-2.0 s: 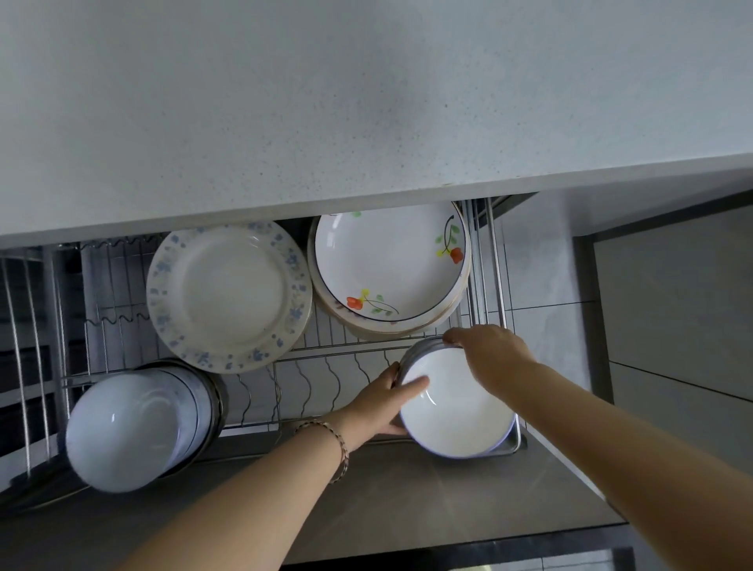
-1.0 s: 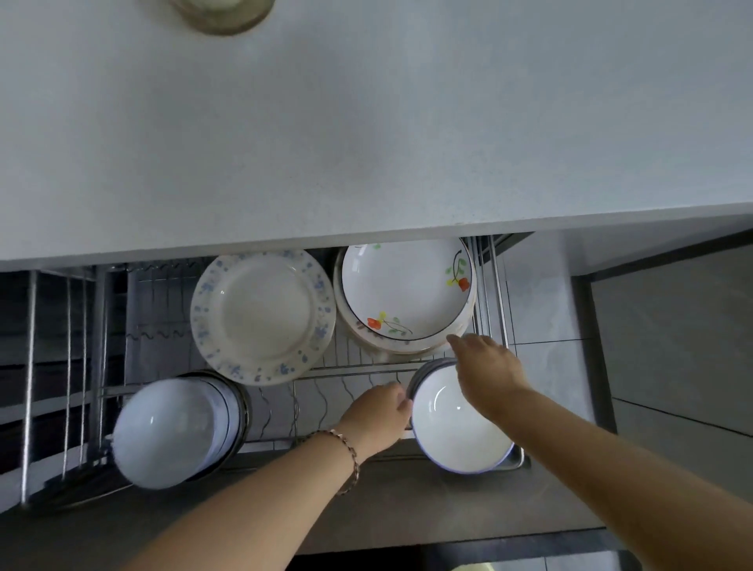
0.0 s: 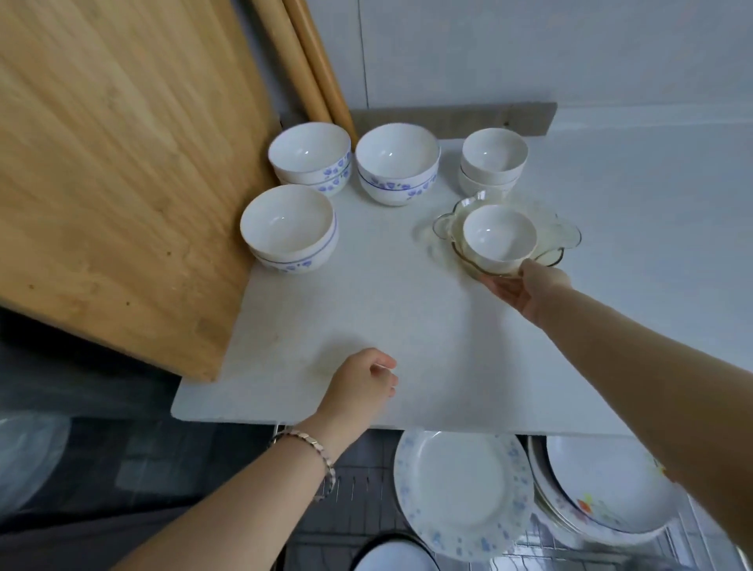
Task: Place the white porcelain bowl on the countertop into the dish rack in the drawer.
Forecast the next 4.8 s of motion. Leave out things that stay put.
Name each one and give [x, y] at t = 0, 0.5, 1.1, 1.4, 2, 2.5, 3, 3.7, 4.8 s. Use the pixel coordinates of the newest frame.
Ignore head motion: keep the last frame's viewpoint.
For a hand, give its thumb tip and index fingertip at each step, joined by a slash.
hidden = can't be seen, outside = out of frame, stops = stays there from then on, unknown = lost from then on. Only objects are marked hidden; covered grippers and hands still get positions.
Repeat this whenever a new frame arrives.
scalloped glass dish with small white bowl: [502, 239] [476, 440] [354, 508] [351, 447] [341, 446] [349, 444] [353, 451] stops
pair of white floral bowls: [289, 228] [289, 228] [289, 228] [289, 228] [289, 228] [289, 228] [289, 228] [289, 228] outside
left hand: [373, 373]/[394, 365] [431, 491]/[415, 439] [302, 537]/[294, 505] [307, 463]/[303, 430] [307, 449]/[300, 425] [299, 460]/[302, 424] [320, 466]/[324, 456] [269, 317]/[276, 313] outside
right hand: [512, 276]/[505, 269] [540, 513]/[509, 492] [399, 529]/[407, 491] [378, 455]/[388, 429] [341, 434]/[343, 436] [377, 421]/[381, 413] [394, 459]/[388, 447] [298, 237]/[324, 246] outside/[618, 568]

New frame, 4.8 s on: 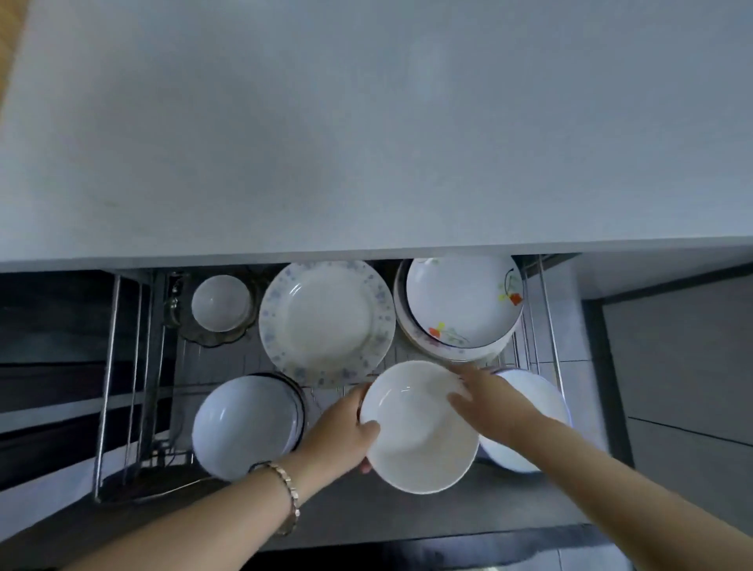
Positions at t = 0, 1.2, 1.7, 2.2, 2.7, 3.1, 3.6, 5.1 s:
pair of small white bowls: outside outside outside outside outside [306, 200] [327, 428] [334, 431]
left hand: [372, 420]/[390, 382] [383, 411]/[369, 381] [248, 170]/[258, 186] [165, 34]/[181, 45] [214, 45]/[223, 46] [257, 217]/[258, 175] [287, 430]/[299, 384] [261, 380]/[280, 374]
right hand: [451, 393]/[440, 369] [445, 391]/[440, 384] [321, 169]/[325, 186] outside [325, 21]/[328, 22] [331, 211]/[311, 196] [355, 396]/[323, 372] [367, 445]/[362, 434]

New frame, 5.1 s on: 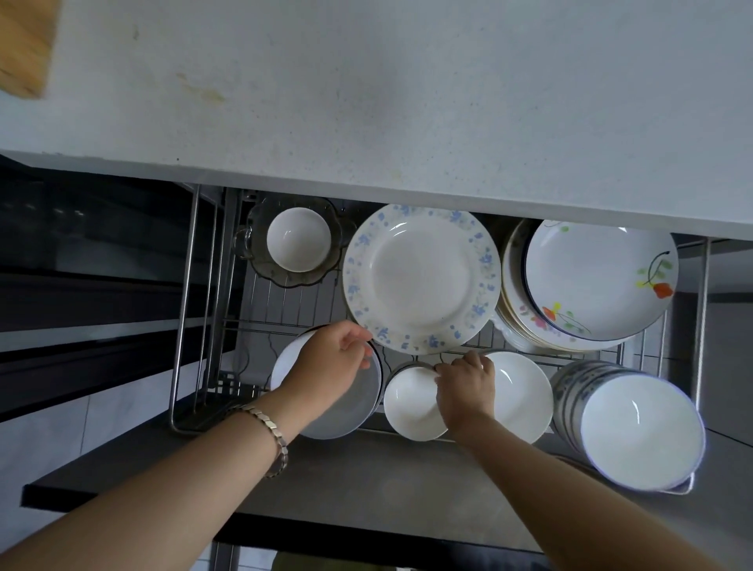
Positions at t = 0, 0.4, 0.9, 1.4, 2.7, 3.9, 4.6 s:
pair of blue-rimmed floral bowls: outside outside outside outside [610, 381] [536, 415] [541, 417]
left hand: [352, 340]/[375, 336] [359, 342]/[379, 338] [348, 206]/[374, 201] outside [518, 386]/[542, 308] [470, 384]/[473, 371] [476, 384]/[467, 356]
right hand: [445, 421]/[441, 409] [449, 376]/[447, 372] [450, 313]/[438, 300] outside [683, 359]/[653, 329] [555, 380]/[536, 366] [556, 374]/[544, 355]

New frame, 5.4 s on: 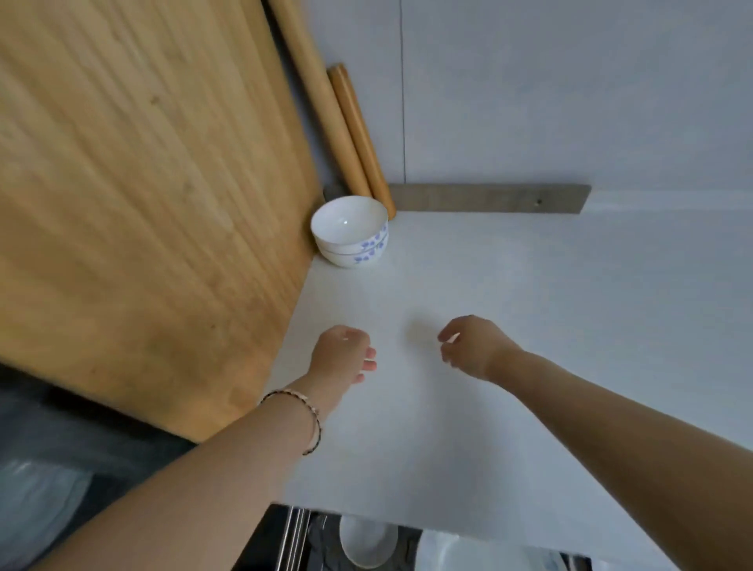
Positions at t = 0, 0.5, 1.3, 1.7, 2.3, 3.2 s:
white bowl with blue flowers: [349, 224] [348, 223] [512, 461] outside outside outside
white bowl with blue flowers: [354, 255] [355, 253] [510, 478] outside outside outside
left hand: [363, 336]/[370, 340] [347, 239]/[348, 247] [451, 482]/[462, 453] outside outside outside
right hand: [447, 348]/[439, 346] [442, 330]/[433, 337] [576, 460]/[561, 441] outside outside outside

